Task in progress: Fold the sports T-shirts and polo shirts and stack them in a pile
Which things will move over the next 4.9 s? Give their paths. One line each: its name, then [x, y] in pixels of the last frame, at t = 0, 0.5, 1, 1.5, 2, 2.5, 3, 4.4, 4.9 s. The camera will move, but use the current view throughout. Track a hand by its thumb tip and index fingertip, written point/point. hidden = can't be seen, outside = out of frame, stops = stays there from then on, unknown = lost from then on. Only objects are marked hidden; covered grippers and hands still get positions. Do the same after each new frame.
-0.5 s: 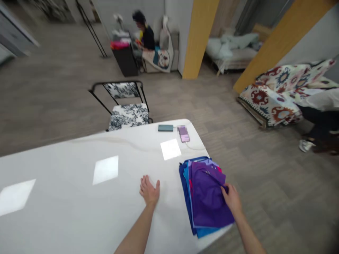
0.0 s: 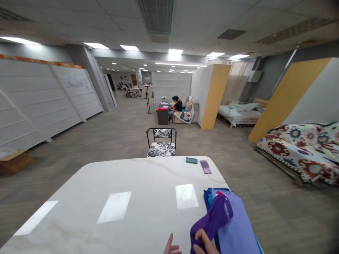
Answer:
dark purple sports T-shirt with pink patterned sleeve: [194, 232] outside outside outside [57, 243] [9, 236] outside outside outside

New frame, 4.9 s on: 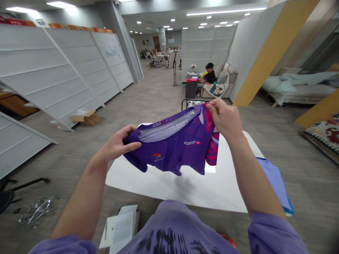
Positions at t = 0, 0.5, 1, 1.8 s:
dark purple sports T-shirt with pink patterned sleeve: [172, 146] [146, 155] [129, 150] [144, 147]
left hand: [140, 140]/[138, 136] [84, 148]/[86, 149] unknown
right hand: [207, 105]/[208, 109] [200, 122]/[197, 127] [167, 109]/[170, 113] [153, 161]/[155, 157]

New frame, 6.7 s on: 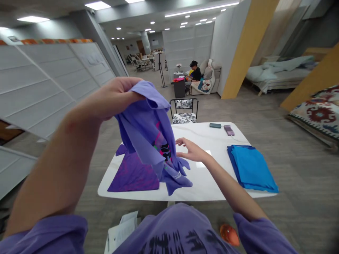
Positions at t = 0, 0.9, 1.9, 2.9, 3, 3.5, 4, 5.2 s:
lavender T-shirt with colorful print: [153, 138] [126, 137] [108, 113] [120, 124] [121, 126] [98, 133] [62, 136] [76, 159]
left hand: [145, 92]/[148, 95] [114, 115]/[118, 108] [105, 124]/[105, 124] [84, 74]/[96, 77] [74, 74]/[84, 81] [44, 98]/[63, 104] [31, 121]/[43, 117] unknown
right hand: [177, 154]/[176, 145] [139, 113]/[147, 98] [105, 87]/[114, 86] [151, 130]/[153, 126] [159, 124]/[157, 122] [120, 92]/[137, 98] [72, 91]/[92, 92] [105, 130]/[113, 134]

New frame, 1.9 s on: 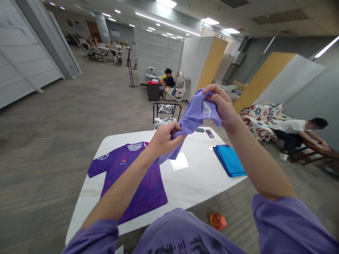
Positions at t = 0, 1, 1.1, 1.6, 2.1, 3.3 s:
lavender T-shirt with colorful print: [190, 121] [222, 134] [227, 137] [203, 145] [147, 156] [127, 190]
left hand: [184, 134]/[181, 134] [257, 86]/[243, 88] [252, 84]/[233, 89] [175, 100]/[161, 107] [86, 135]/[86, 125] unknown
right hand: [202, 93]/[200, 92] [226, 138]/[222, 134] [238, 133]/[230, 130] [245, 105]/[236, 109] [197, 95]/[196, 97] [159, 141]/[161, 144]

